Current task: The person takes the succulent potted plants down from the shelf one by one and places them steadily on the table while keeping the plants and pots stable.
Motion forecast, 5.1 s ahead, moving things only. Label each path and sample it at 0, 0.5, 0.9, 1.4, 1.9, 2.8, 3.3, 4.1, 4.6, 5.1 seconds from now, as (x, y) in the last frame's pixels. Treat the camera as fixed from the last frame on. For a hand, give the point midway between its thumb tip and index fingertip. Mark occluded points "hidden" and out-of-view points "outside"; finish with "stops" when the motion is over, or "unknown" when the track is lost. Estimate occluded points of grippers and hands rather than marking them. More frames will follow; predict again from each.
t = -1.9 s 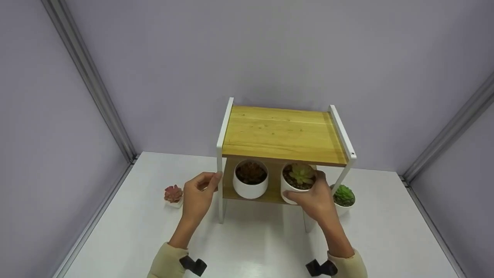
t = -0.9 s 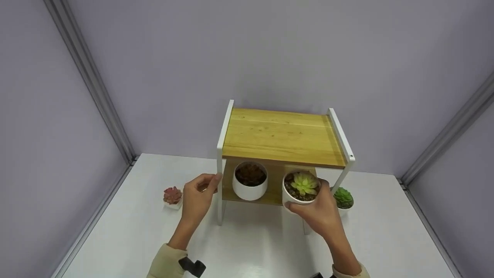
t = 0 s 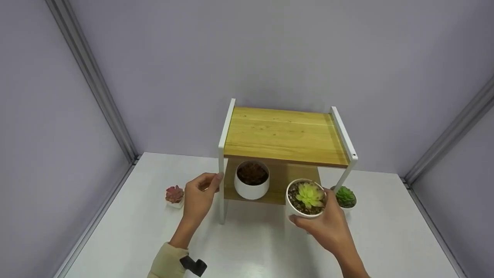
yellow-green succulent in white pot: (305, 201) (310, 211) (313, 218) (319, 229) (332, 233) (342, 232) (348, 231) (352, 230) stops
right hand: (303, 199) (308, 208) (310, 215) (314, 227) (327, 231) (337, 230) (345, 228) (350, 228) stops

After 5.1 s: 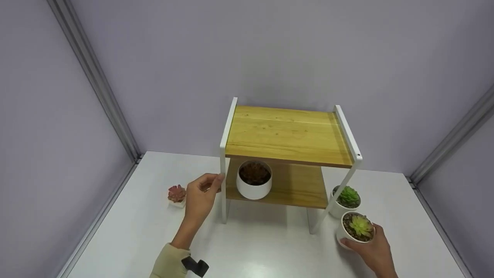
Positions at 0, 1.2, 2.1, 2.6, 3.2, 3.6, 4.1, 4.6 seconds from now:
right hand: (355, 228) (356, 228) (358, 226) (364, 224) (368, 221) (365, 218) (361, 214) (361, 207)

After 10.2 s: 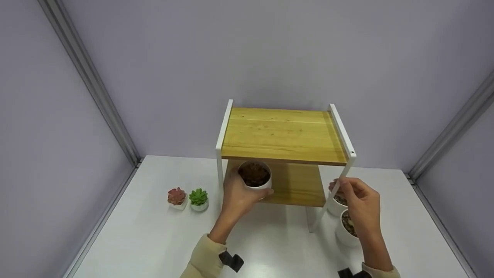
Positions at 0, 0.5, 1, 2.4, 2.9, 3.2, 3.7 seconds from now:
reddish-brown succulent in round white pot: (255, 179) (259, 181) hidden (249, 209) (239, 216) (230, 216) (222, 218)

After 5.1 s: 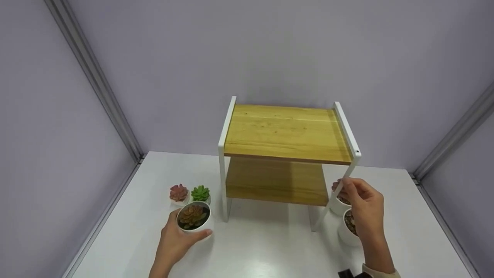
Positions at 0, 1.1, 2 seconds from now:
reddish-brown succulent in round white pot: (195, 219) (182, 219) (183, 216)
left hand: (198, 216) (184, 217) (184, 214)

